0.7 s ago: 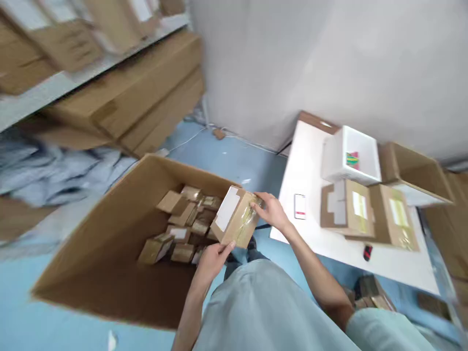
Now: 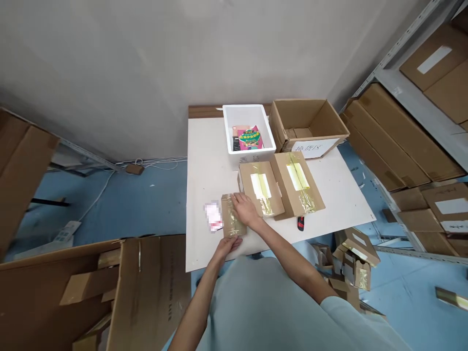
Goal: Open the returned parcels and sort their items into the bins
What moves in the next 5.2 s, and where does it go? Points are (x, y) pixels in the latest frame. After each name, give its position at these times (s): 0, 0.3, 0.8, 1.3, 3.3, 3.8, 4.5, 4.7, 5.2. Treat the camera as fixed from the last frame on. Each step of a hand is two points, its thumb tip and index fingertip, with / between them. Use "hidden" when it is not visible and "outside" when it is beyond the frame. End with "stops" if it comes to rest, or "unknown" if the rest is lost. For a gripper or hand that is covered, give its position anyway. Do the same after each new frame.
small taped cardboard parcel: (233, 216) (231, 214) (233, 212) (243, 205) (270, 216) (254, 233) (254, 232) (252, 232) (251, 224)
left hand: (243, 231)/(241, 239) (232, 233)/(228, 240) (230, 219)/(228, 217) (243, 213)/(239, 212) (267, 227)/(260, 225) (242, 244)/(233, 233) (237, 241)/(233, 232) (237, 241)/(234, 234) (241, 246)/(234, 235)
right hand: (233, 208)/(230, 194) (236, 207)/(228, 195) (271, 210)/(273, 195) (299, 210)/(303, 196) (279, 205)/(278, 198) (268, 240)/(268, 228) (271, 234)/(272, 228) (270, 233)/(270, 229) (267, 238)/(265, 232)

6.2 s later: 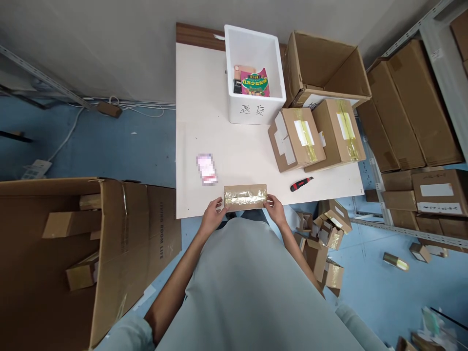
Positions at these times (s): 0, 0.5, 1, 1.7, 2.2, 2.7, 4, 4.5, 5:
small taped cardboard parcel: (245, 197) (258, 196) (250, 192) (234, 190) (251, 196) (254, 187) (252, 181) (252, 181) (256, 184)
medium cardboard parcel with yellow tape and white labels: (297, 138) (297, 138) (297, 138) (297, 138) (297, 138) (297, 138) (320, 137) (318, 134) (318, 134)
larger cardboard parcel with yellow tape and white label: (339, 133) (339, 133) (339, 133) (339, 133) (339, 133) (339, 133) (356, 136) (361, 130) (361, 130)
left hand: (229, 204)/(224, 197) (259, 220)/(259, 202) (239, 206)/(238, 193) (215, 197)/(213, 198) (235, 209)/(229, 208) (236, 190)/(233, 190) (322, 148)/(308, 144) (289, 162)/(282, 158) (241, 183)/(235, 179)
right hand: (263, 200)/(264, 195) (279, 200)/(278, 200) (268, 198)/(270, 193) (245, 193)/(245, 187) (270, 202)/(270, 201) (273, 190)/(272, 187) (368, 153)/(372, 156) (311, 173)/(310, 170) (295, 183)/(300, 179)

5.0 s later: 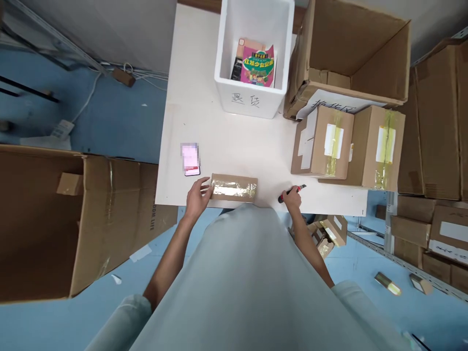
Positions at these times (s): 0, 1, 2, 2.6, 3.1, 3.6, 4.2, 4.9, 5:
small taped cardboard parcel: (234, 188) (233, 189) (234, 187) (236, 187) (236, 187) (244, 191) (244, 192) (251, 186) (261, 185)
red and black utility knife: (290, 193) (233, 193) (230, 186) (225, 188) (249, 192) (271, 196) (272, 197) (277, 187) (284, 185)
left hand: (213, 187)/(210, 179) (214, 191)/(219, 184) (213, 190)/(216, 182) (214, 189)/(217, 183) (216, 189)/(218, 183) (224, 191)/(227, 185) (225, 190)/(226, 185) (232, 184)/(232, 179) (243, 187)/(245, 181)
right hand: (284, 191)/(292, 188) (225, 199)/(225, 188) (230, 191)/(221, 185) (230, 193)/(224, 186) (242, 194)/(237, 190) (285, 203)/(274, 197) (274, 199)/(272, 198) (274, 190)/(272, 187) (281, 187)/(278, 184)

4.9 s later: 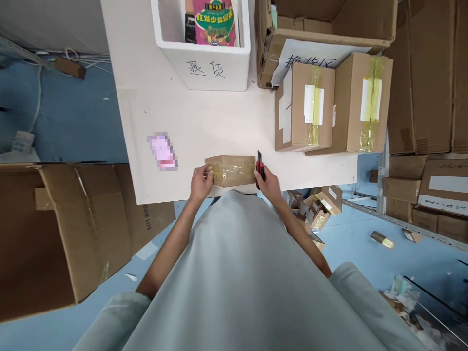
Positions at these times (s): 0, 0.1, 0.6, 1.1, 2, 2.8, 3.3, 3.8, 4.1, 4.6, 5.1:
small taped cardboard parcel: (232, 171) (243, 168) (245, 168) (248, 169) (248, 171) (235, 171) (228, 170) (229, 171) (228, 170) (228, 169) (212, 173)
red and black utility knife: (261, 168) (267, 165) (263, 176) (239, 185) (236, 188) (259, 171) (260, 175) (253, 179) (250, 175) (249, 174) (255, 169)
left hand: (211, 172)/(211, 166) (223, 173)/(225, 167) (233, 161)/(234, 155) (236, 164)/(236, 161) (235, 163)/(236, 161) (223, 169)/(220, 160) (245, 176)/(247, 170) (241, 176)/(246, 171) (241, 176)/(247, 171) (240, 175)/(247, 170) (210, 181)/(211, 167)
right hand: (255, 171)/(254, 168) (261, 167)/(260, 164) (258, 180)/(260, 172) (238, 191)/(240, 176) (241, 204)/(240, 185) (257, 175)/(256, 174) (258, 180)/(259, 169) (254, 185)/(256, 171) (252, 186)/(253, 169) (253, 189)/(253, 172) (253, 173)/(252, 172)

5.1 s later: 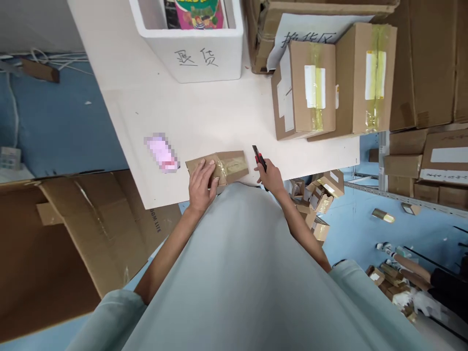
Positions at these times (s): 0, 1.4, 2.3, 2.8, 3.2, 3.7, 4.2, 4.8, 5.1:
small taped cardboard parcel: (218, 169) (236, 166) (238, 166) (237, 167) (238, 166) (238, 166) (228, 171) (236, 164) (230, 171)
red and black utility knife: (260, 161) (229, 169) (272, 160) (258, 164) (266, 162) (273, 158) (257, 171) (255, 157) (250, 166)
left hand: (218, 177)/(216, 163) (220, 173)/(218, 164) (222, 172)/(218, 165) (222, 173)/(217, 165) (223, 172)/(217, 165) (223, 171)/(217, 165) (208, 174)/(200, 169) (220, 176)/(219, 167) (210, 165)/(209, 156)
right hand: (259, 164)/(257, 164) (241, 168)/(232, 166) (286, 161)/(277, 158) (274, 164)/(261, 161) (281, 162)/(270, 160) (282, 158)/(276, 157) (258, 171)/(251, 168) (256, 162)/(250, 149) (249, 175)/(245, 158)

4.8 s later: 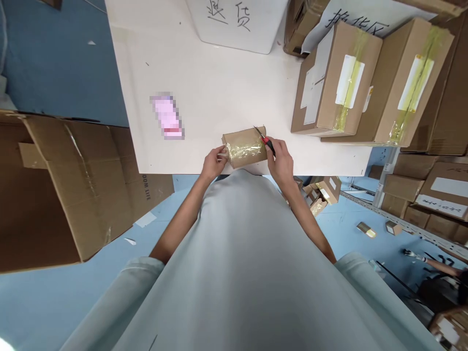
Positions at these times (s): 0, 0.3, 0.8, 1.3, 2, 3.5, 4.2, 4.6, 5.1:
small taped cardboard parcel: (245, 147) (239, 152) (240, 151) (239, 153) (238, 155) (238, 153) (239, 154) (238, 153) (239, 148)
red and black utility knife: (268, 143) (262, 151) (231, 166) (224, 171) (220, 172) (225, 165) (224, 169) (249, 170) (265, 162)
left hand: (225, 156)/(226, 147) (219, 141)/(219, 131) (225, 145)/(226, 139) (224, 145)/(226, 141) (222, 145)/(223, 140) (225, 146)/(221, 142) (229, 145)/(224, 142) (225, 145)/(225, 139) (254, 153)/(258, 154)
right hand: (268, 149)/(265, 134) (259, 160)/(257, 142) (232, 174)/(232, 157) (225, 183)/(230, 163) (226, 187)/(224, 166) (235, 175)/(226, 159) (231, 178)/(229, 164) (252, 176)/(247, 160) (266, 168)/(269, 152)

